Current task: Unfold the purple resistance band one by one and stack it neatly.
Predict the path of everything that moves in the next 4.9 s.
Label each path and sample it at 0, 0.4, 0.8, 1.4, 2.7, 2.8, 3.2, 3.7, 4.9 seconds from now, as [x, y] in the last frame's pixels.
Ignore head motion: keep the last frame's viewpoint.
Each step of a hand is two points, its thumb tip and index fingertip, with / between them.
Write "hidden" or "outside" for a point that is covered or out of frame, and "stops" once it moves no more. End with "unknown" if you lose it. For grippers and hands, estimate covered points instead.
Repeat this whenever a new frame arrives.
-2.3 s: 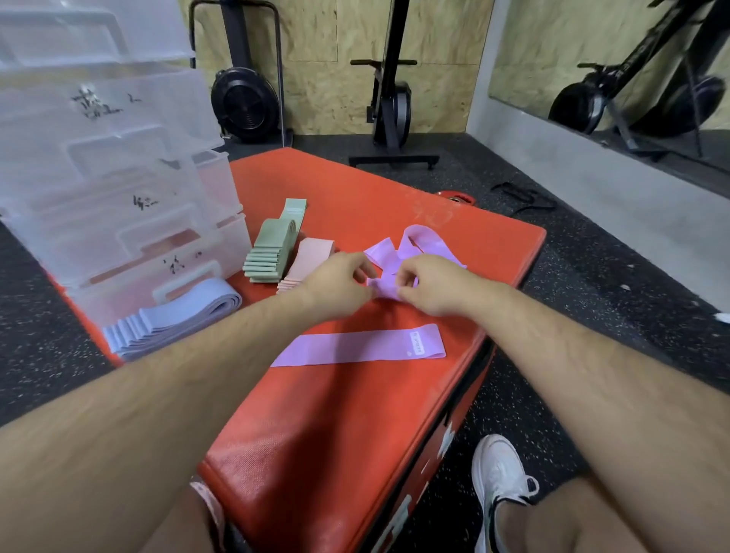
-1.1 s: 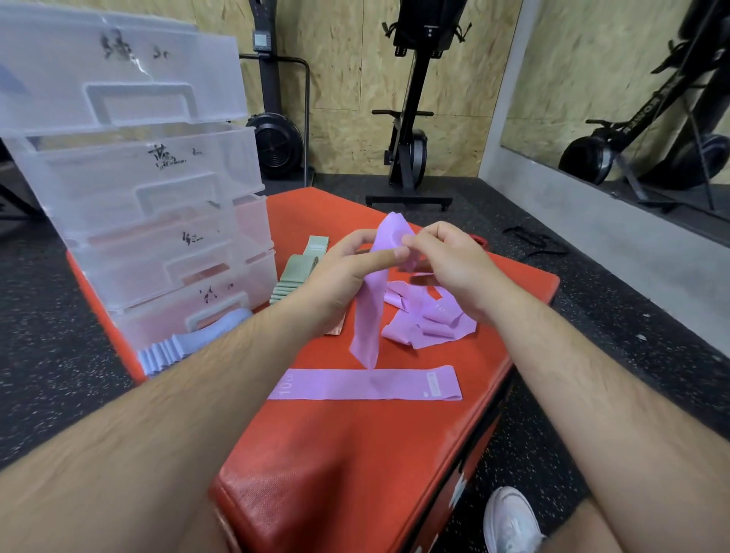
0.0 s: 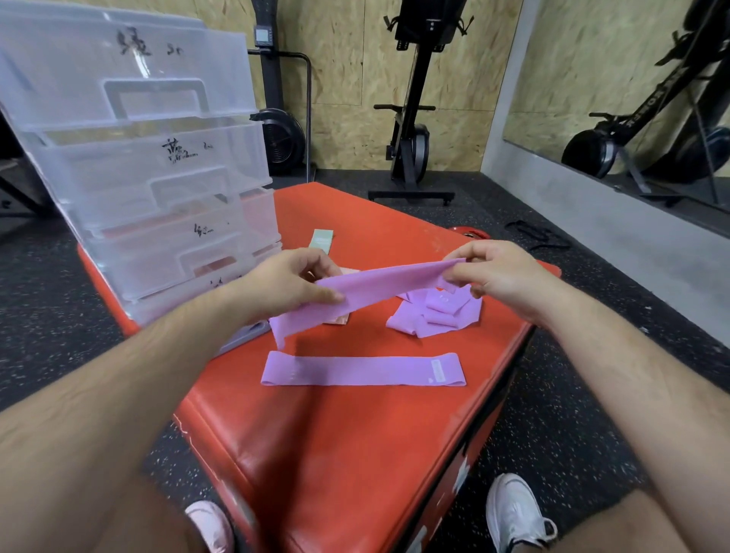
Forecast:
purple resistance band: [371, 286] [376, 296] [368, 295] [374, 362] [366, 367] stops
purple resistance band: [440, 312] [440, 312] [440, 312] [440, 312] [440, 312] [440, 312] [440, 312] [440, 312] [418, 253]
left hand: [344, 302]/[338, 285] [295, 320]/[290, 322] [278, 309]/[284, 309] [271, 342]/[278, 337] [262, 359]/[268, 351] [263, 359]/[270, 356] [272, 347]/[286, 349] [385, 310]/[390, 297] [424, 219]/[410, 190]
right hand: [448, 280]/[443, 271] [455, 278]/[456, 274] [462, 300]/[454, 297] [460, 339]/[453, 334] [460, 371]/[451, 366] [457, 372]/[451, 366] [447, 348]/[445, 352] [421, 302]/[404, 298] [437, 194]/[433, 172]

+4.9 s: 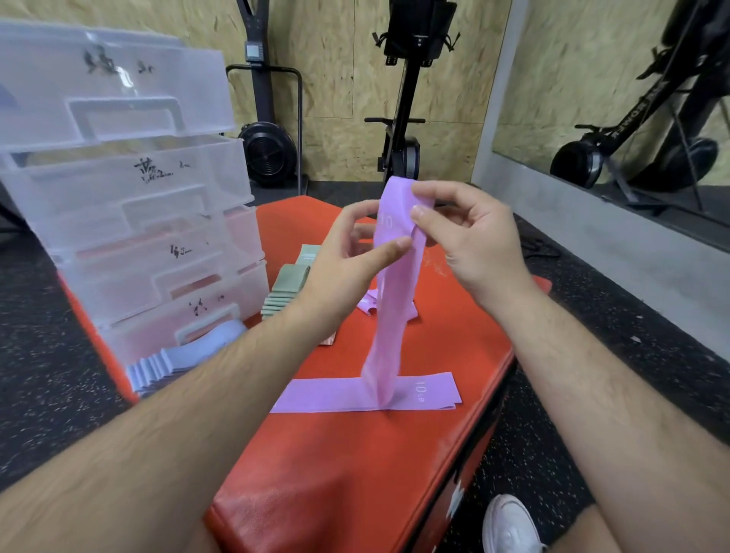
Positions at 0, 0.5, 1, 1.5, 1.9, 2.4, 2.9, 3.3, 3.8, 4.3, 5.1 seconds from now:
purple resistance band: [396, 279] [391, 287] [375, 307] [353, 302] [353, 343] [351, 378] [352, 383] [350, 382] [351, 396] [361, 393] [361, 393]
purple resistance band: [370, 302] [370, 302] [370, 302] [370, 302] [370, 302] [370, 302] [370, 302] [370, 302] [370, 302] [370, 302] [387, 313]
left hand: [406, 240]/[391, 210] [384, 240]/[381, 244] [365, 229]/[362, 234] [301, 242]/[300, 253] [244, 291]/[243, 304] [262, 357]/[242, 349] [263, 362]/[242, 349] [266, 369]/[241, 354] [265, 390]/[249, 384] [310, 353]/[303, 351] [373, 316]/[377, 302]
right hand: [419, 213]/[414, 191] [415, 221]/[407, 199] [370, 257]/[365, 247] [366, 322]/[371, 314] [420, 363]/[434, 361] [445, 383]/[435, 355] [446, 378]/[436, 344] [452, 373]/[442, 346] [455, 395]/[437, 390] [414, 346]/[410, 347] [405, 316]/[397, 309]

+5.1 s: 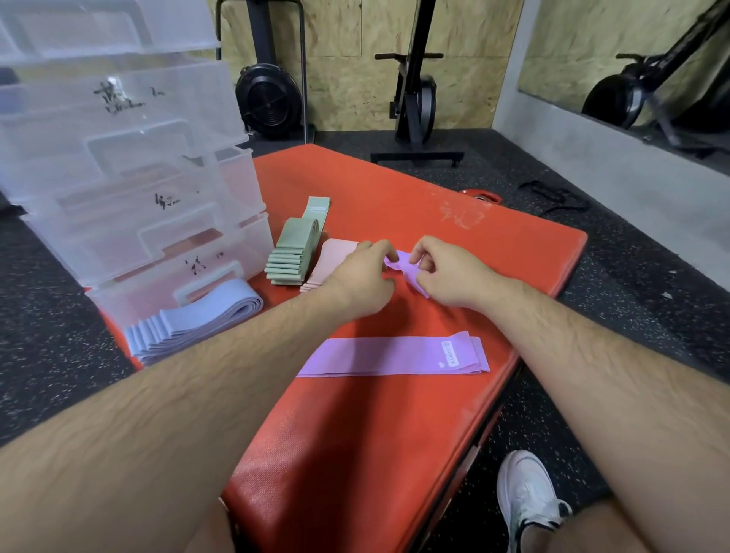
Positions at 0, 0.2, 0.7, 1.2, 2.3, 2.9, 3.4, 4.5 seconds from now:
purple resistance band: [407, 269] [404, 287] [387, 282] [349, 262] [361, 425] [392, 429] [477, 413] hidden
stack of purple resistance bands: [388, 358] [388, 358] [388, 358] [388, 358] [388, 358] [380, 359] [428, 351] [367, 366]
left hand: [388, 273]/[393, 258] [403, 266]/[397, 245] [398, 245]/[387, 234] [304, 185]/[301, 192] [267, 345]/[245, 341] [346, 366]/[352, 353] [398, 369]/[409, 361] [323, 350]/[317, 333]
right hand: [424, 273]/[415, 265] [418, 265]/[407, 257] [396, 262]/[394, 259] [394, 300]/[399, 279] [473, 354]/[472, 340] [468, 361]/[481, 357] [521, 332]/[530, 329] [348, 355]/[344, 366]

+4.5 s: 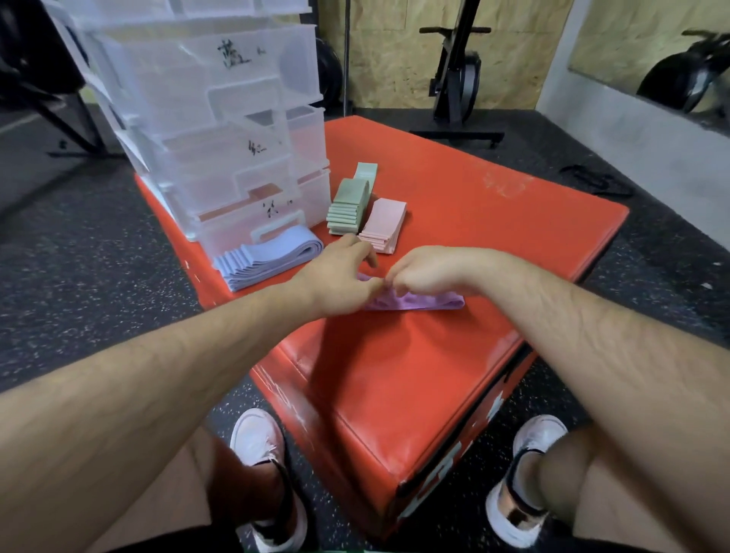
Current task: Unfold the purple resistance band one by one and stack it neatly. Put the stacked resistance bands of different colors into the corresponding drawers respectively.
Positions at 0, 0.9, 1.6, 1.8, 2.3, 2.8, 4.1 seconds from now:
stack of purple resistance bands: [416, 300] [421, 270] [438, 252] [430, 249] [428, 238] stops
stack of blue resistance bands: [268, 258] [268, 258] [268, 258] [268, 258] [298, 244] [286, 253] [294, 254]
left hand: [382, 281]/[374, 270] [425, 253]/[425, 226] [424, 246]/[419, 255] [410, 241]/[411, 227] [301, 252]/[298, 239] [267, 256]/[270, 259] [279, 255]/[281, 247]
right hand: [402, 288]/[397, 299] [449, 235]/[440, 227] [442, 238]/[432, 230] [428, 227]/[418, 221] [316, 233]/[308, 225] [290, 240]/[304, 220] [301, 228]/[304, 225]

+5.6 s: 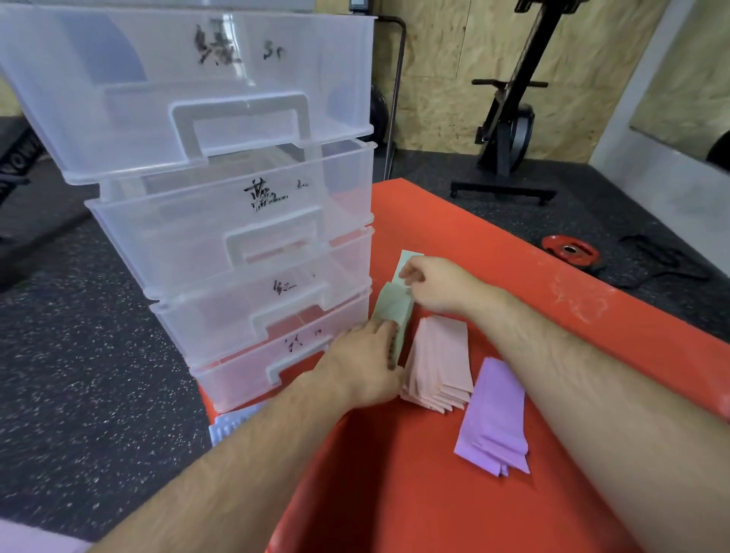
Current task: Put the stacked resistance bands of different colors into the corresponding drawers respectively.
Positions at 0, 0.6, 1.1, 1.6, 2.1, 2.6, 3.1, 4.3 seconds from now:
stack of green resistance bands: [394, 308] [396, 296] [386, 324] [388, 329] [387, 331] [434, 257] outside [208, 112]
left hand: [396, 366]/[391, 331] [388, 361]/[391, 335] [395, 375]/[379, 333] [390, 344]/[374, 347] [386, 330]/[373, 299] [422, 337]/[395, 307] outside [148, 43]/[184, 51]
right hand: [422, 284]/[401, 281] [408, 242]/[407, 241] [393, 348]/[400, 346] [403, 307]/[396, 292] [401, 316]/[397, 303] [506, 258]/[476, 201] outside [275, 37]/[247, 46]

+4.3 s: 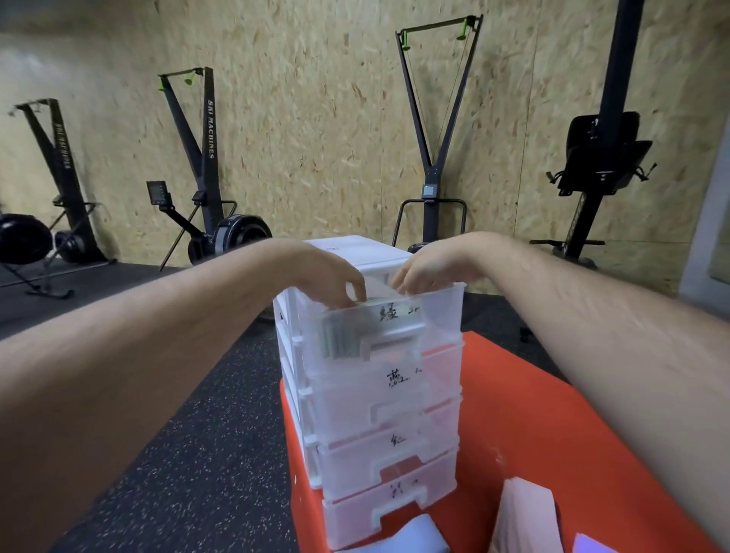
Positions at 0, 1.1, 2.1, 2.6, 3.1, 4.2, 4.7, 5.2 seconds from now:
stack of green resistance bands: [367, 327] [341, 316] stops
stack of blue resistance bands: [405, 539] [405, 539] outside outside [395, 330] [367, 391] stops
clear plastic drawer labeled 蓝 (blue): [388, 390] [388, 390] [388, 390] [388, 390] [388, 390] [388, 390] [373, 373] [370, 365]
left hand: [353, 305]/[362, 300] [373, 381]/[368, 338] outside/[391, 519] outside [369, 355]/[373, 310] [360, 351]/[365, 341] [366, 449]/[356, 405] [418, 453]/[407, 413]
right hand: [411, 297]/[395, 299] [384, 370]/[374, 338] outside outside [424, 335]/[420, 319] [437, 335]/[420, 326] [418, 417]/[400, 380] [438, 443]/[418, 408]

